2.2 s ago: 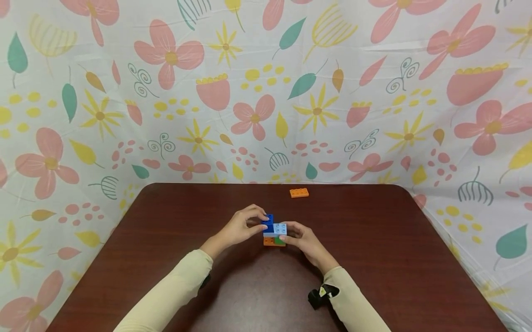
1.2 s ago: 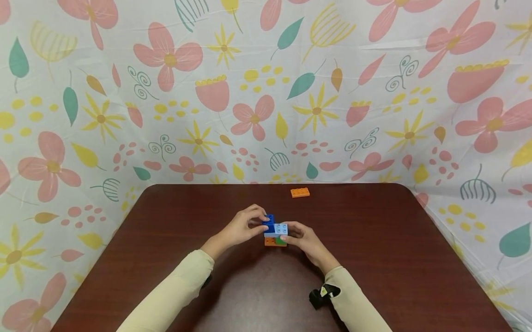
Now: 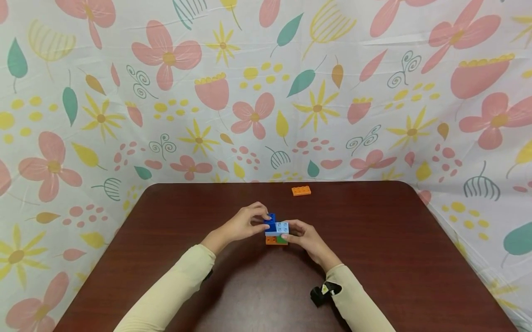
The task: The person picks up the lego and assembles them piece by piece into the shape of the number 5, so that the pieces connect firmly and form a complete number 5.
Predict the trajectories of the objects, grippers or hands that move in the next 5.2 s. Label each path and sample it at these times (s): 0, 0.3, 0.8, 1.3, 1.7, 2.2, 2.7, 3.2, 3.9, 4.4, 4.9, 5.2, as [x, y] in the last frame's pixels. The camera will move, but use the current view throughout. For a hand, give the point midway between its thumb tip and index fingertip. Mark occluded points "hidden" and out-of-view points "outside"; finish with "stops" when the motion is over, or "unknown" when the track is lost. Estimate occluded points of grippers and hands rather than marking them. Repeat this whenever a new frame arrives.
right hand: [291, 229] [290, 229] [290, 230] [290, 230] [290, 230] [289, 230] [290, 230] [289, 231] [297, 230] [308, 213] [312, 199] [313, 194]

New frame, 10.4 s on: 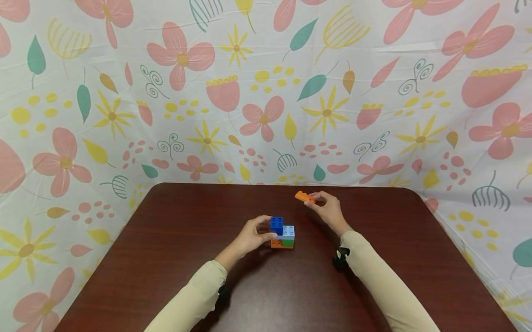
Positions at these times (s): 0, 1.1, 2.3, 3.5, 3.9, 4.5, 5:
flat orange lego plate: [305, 197] [306, 198] [295, 209] [284, 220] stops
right hand: [316, 201] [316, 201] [305, 211] [292, 224] stops

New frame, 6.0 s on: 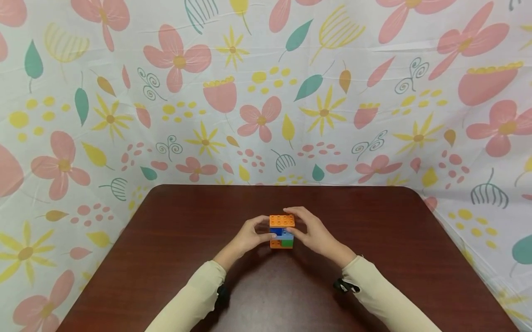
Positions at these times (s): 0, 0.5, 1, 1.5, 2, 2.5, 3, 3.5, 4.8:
dark blue square lego brick: [276, 231] [276, 231] [276, 231] [276, 231] [277, 230] [276, 230] [276, 222] [276, 213] [278, 206]
flat orange lego plate: [282, 220] [282, 220] [282, 220] [282, 220] [282, 220] [282, 219] [282, 211] [282, 202] [283, 197]
light blue, green and orange lego stack: [282, 240] [282, 240] [282, 240] [282, 240] [282, 240] [282, 238] [282, 234] [281, 229] [284, 225]
left hand: [284, 228] [284, 224] [283, 219] [284, 218] [283, 221] [283, 220] [282, 211] [282, 202] [282, 200]
right hand: [294, 221] [301, 223] [302, 230] [300, 235] [299, 237] [299, 236] [299, 230] [300, 226] [301, 221]

